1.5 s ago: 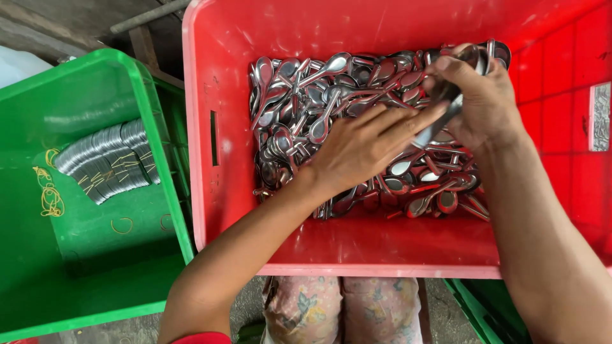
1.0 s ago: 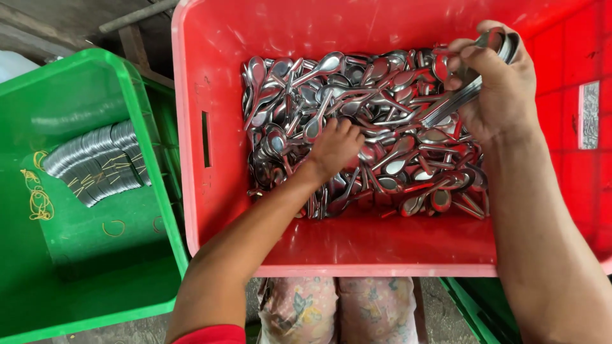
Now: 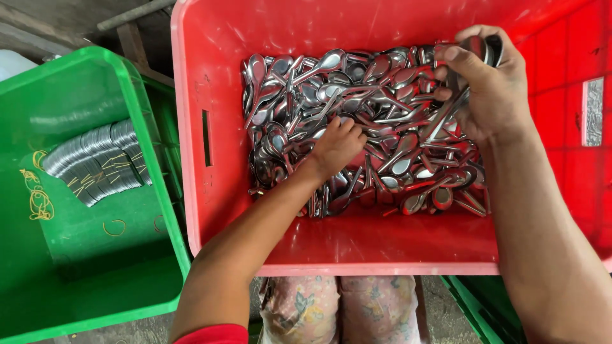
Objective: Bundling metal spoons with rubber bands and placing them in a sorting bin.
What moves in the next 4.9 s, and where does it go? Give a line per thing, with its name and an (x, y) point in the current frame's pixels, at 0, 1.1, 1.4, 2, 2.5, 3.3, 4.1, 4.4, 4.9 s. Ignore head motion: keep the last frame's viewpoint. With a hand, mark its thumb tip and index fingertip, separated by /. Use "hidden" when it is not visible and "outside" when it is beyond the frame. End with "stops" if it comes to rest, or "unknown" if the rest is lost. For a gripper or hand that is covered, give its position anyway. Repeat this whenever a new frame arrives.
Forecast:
stack of metal spoons: (464, 86) (470, 89) (466, 94) (438, 100) (465, 90) (453, 94) (226, 230) (71, 311) outside
left hand: (357, 141)/(357, 138) (357, 149)/(356, 146) (350, 148)/(349, 145) (397, 107)/(407, 128) (355, 156)/(350, 154) (338, 114)/(338, 112) (195, 291)/(231, 237) (103, 338)/(114, 305) (3, 282)/(9, 290)
right hand: (452, 53)/(468, 36) (472, 45)/(486, 30) (457, 52)/(467, 38) (432, 79)/(437, 55) (459, 60)/(469, 34) (432, 65)/(445, 41) (223, 206)/(216, 186) (39, 323)/(27, 305) (79, 235)/(74, 233)

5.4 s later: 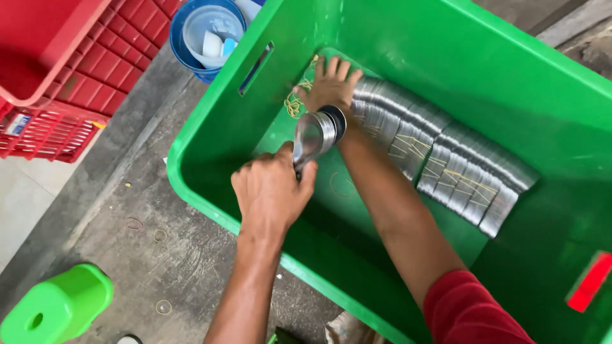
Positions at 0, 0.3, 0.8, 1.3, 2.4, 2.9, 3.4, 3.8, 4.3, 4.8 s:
stack of metal spoons: (312, 141) (311, 134) (321, 114) (377, 147) outside outside outside outside outside outside
left hand: (308, 165)/(287, 147) (310, 158)/(289, 138) (315, 147)/(294, 143) (373, 174)/(341, 170) outside outside outside outside outside outside
right hand: (296, 84)/(321, 57) (285, 127)/(298, 113) (354, 174)/(350, 164) outside outside outside outside outside outside outside

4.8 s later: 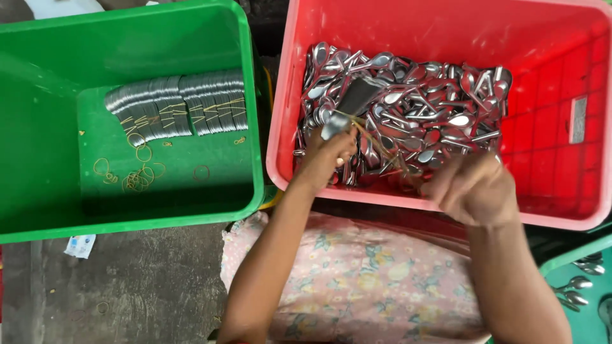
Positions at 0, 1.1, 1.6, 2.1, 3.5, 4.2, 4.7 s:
stack of metal spoons: (346, 113) (333, 122) (373, 159) (338, 125) (348, 148) (247, 200) (205, 168)
yellow rubber band: (363, 132) (332, 127) (374, 157) (341, 128) (351, 145) hidden hidden
left hand: (352, 141)/(352, 149) (340, 149)/(343, 145) (354, 175)/(349, 155) (341, 158)/(346, 159) (327, 156)/(318, 138) (258, 210)/(270, 185) (199, 176)/(199, 161)
right hand: (452, 170)/(459, 167) (373, 171)/(361, 186) (408, 137)/(396, 111) (373, 167)/(363, 159) (371, 134)/(370, 121) (290, 240)/(281, 198) (360, 218)/(350, 184)

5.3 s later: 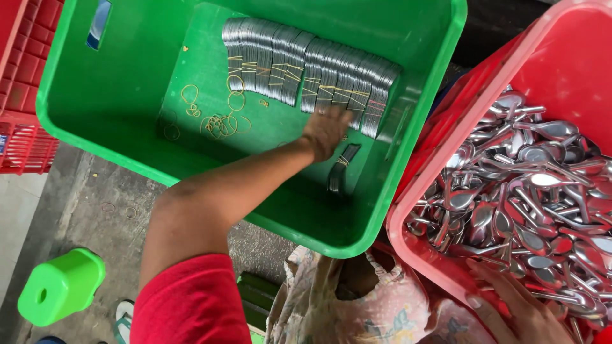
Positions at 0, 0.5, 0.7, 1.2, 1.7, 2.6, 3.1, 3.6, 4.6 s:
left hand: (334, 142)/(341, 125) (309, 153)/(305, 149) (236, 99)/(236, 98) (230, 111)/(222, 108) (380, 129)/(381, 104) (530, 136)/(516, 130) outside (604, 247)/(594, 240) outside/(605, 249)
right hand: (474, 306)/(474, 267) (470, 297)/(467, 263) (466, 303)/(469, 269) (497, 298)/(477, 275) (471, 200)/(463, 187) (495, 173)/(495, 166) (576, 283)/(599, 278) outside outside

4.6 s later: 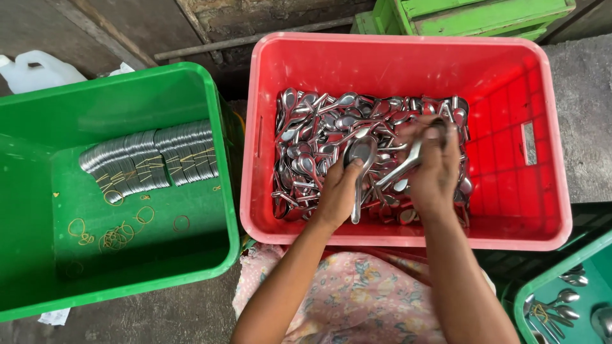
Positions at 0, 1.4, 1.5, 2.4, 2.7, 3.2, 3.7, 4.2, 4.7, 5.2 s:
stack of metal spoons: (416, 153) (399, 164) (381, 167) (390, 183) (473, 146) (462, 146) (459, 147) (447, 152) (424, 165) (421, 160)
handful of metal spoons: hidden hidden hidden hidden hidden hidden hidden (330, 185) (392, 172) (387, 167)
left hand: (363, 162)/(369, 167) (373, 165)/(377, 174) (370, 166)/(374, 166) (380, 180)/(384, 184) (325, 199)/(310, 202) (318, 204)/(303, 200) (329, 214)/(310, 209) (337, 184)/(323, 188) (396, 167)/(405, 175) (391, 166)/(399, 179)
right hand: (428, 131)/(416, 121) (384, 154)/(392, 136) (358, 163)/(374, 140) (384, 167)/(392, 154) (480, 137)/(486, 117) (460, 128)/(461, 114) (451, 130)/(455, 115) (421, 138)/(429, 126) (399, 157)/(406, 133) (419, 140)/(422, 123)

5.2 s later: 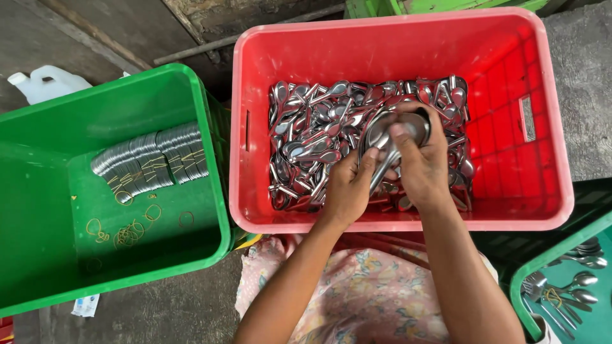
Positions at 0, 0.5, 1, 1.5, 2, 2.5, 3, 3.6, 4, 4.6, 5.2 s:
stack of metal spoons: (404, 143) (415, 144) (412, 145) (413, 143) (415, 145) (428, 142) (427, 148) (504, 125) (501, 125) (474, 123) (492, 136)
handful of metal spoons: (371, 153) (378, 154) (381, 157) (385, 160) (387, 164) (386, 157) (402, 177) hidden hidden hidden hidden
left hand: (373, 151)/(385, 164) (386, 158)/(378, 187) (396, 171)/(391, 187) (395, 172)/(393, 186) (393, 170)/(403, 183) (393, 169)/(399, 188) (409, 175)/(402, 211) (371, 182)/(380, 177) (370, 159)/(365, 159) (381, 121)/(388, 142) (337, 157)/(344, 152)
right hand: (400, 123)/(402, 105) (407, 126)/(416, 114) (388, 142)/(406, 117) (395, 141)/(415, 116) (403, 144)/(415, 117) (408, 141)/(423, 116) (411, 142)/(424, 117) (520, 93)/(524, 90) (502, 97)/(512, 90) (484, 110)/(496, 87) (499, 113)/(519, 91)

